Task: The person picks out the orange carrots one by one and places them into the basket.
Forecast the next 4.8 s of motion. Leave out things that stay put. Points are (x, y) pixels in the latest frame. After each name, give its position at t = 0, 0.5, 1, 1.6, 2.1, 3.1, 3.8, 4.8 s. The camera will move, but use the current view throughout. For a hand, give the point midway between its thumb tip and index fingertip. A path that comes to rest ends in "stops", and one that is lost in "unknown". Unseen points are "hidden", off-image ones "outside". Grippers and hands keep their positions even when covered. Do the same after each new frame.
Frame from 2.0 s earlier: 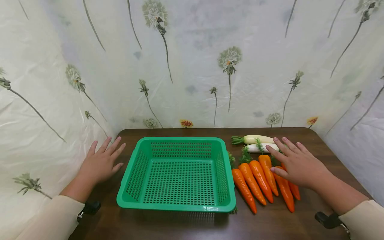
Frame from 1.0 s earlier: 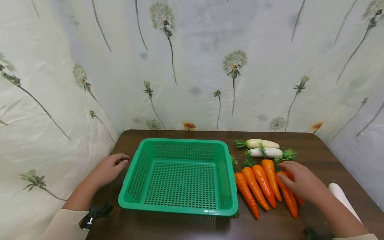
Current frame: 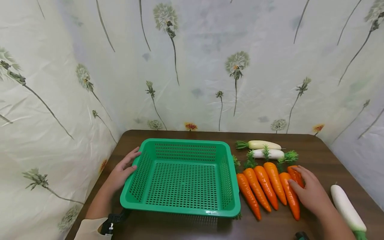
orange carrot with green top: (296, 179) (298, 180) (299, 183) (299, 184) (299, 181) (290, 177) (272, 174) (233, 171)
right hand: (293, 171) (298, 172) (300, 173) (302, 173) (303, 171) (299, 169) (282, 166) (255, 162)

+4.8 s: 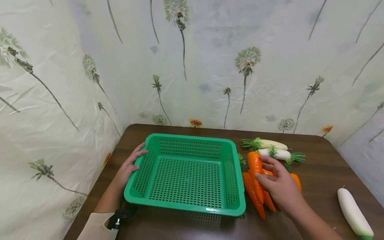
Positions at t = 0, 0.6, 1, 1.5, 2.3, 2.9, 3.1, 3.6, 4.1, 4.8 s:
orange carrot with green top: (256, 173) (241, 172) (224, 171) (211, 165) (199, 155) (182, 155) (179, 154) (168, 158) (161, 162) (158, 170)
right hand: (261, 162) (247, 157) (230, 157) (218, 150) (207, 142) (191, 142) (187, 142) (177, 145) (170, 149) (166, 158)

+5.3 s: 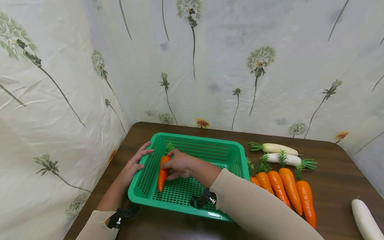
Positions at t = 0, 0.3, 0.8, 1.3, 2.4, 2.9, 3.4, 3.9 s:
right hand: (172, 160) (172, 161) (172, 161) (173, 159) (201, 148) (217, 153) (238, 155) (257, 159)

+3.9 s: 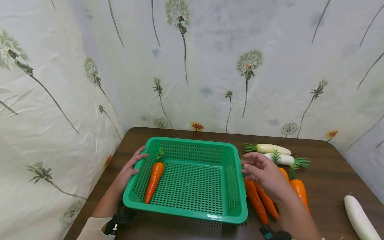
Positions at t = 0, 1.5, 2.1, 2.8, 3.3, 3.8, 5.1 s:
orange carrot with green top: (301, 195) (301, 195) (301, 195) (301, 201) (301, 201) (301, 201) (293, 191)
right hand: (250, 159) (298, 172) (300, 177) (299, 179) (300, 180) (301, 179) (298, 169)

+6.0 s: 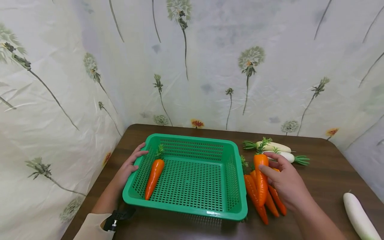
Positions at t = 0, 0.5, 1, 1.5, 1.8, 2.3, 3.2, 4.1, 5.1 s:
orange carrot with green top: (262, 178) (245, 172) (228, 172) (214, 169) (209, 166) (197, 165) (183, 165) (168, 173) (164, 179)
right hand: (266, 156) (249, 150) (232, 150) (219, 148) (213, 147) (202, 147) (188, 147) (177, 157) (178, 163)

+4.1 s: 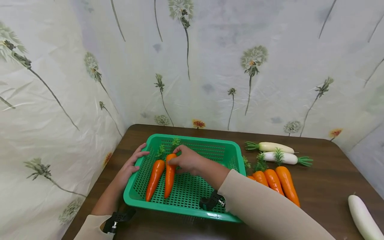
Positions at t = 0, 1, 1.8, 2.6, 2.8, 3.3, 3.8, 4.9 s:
orange carrot with green top: (170, 174) (165, 180) stops
right hand: (178, 157) (180, 164) (181, 160) (185, 150) (188, 153) (205, 160) (222, 160) (253, 155)

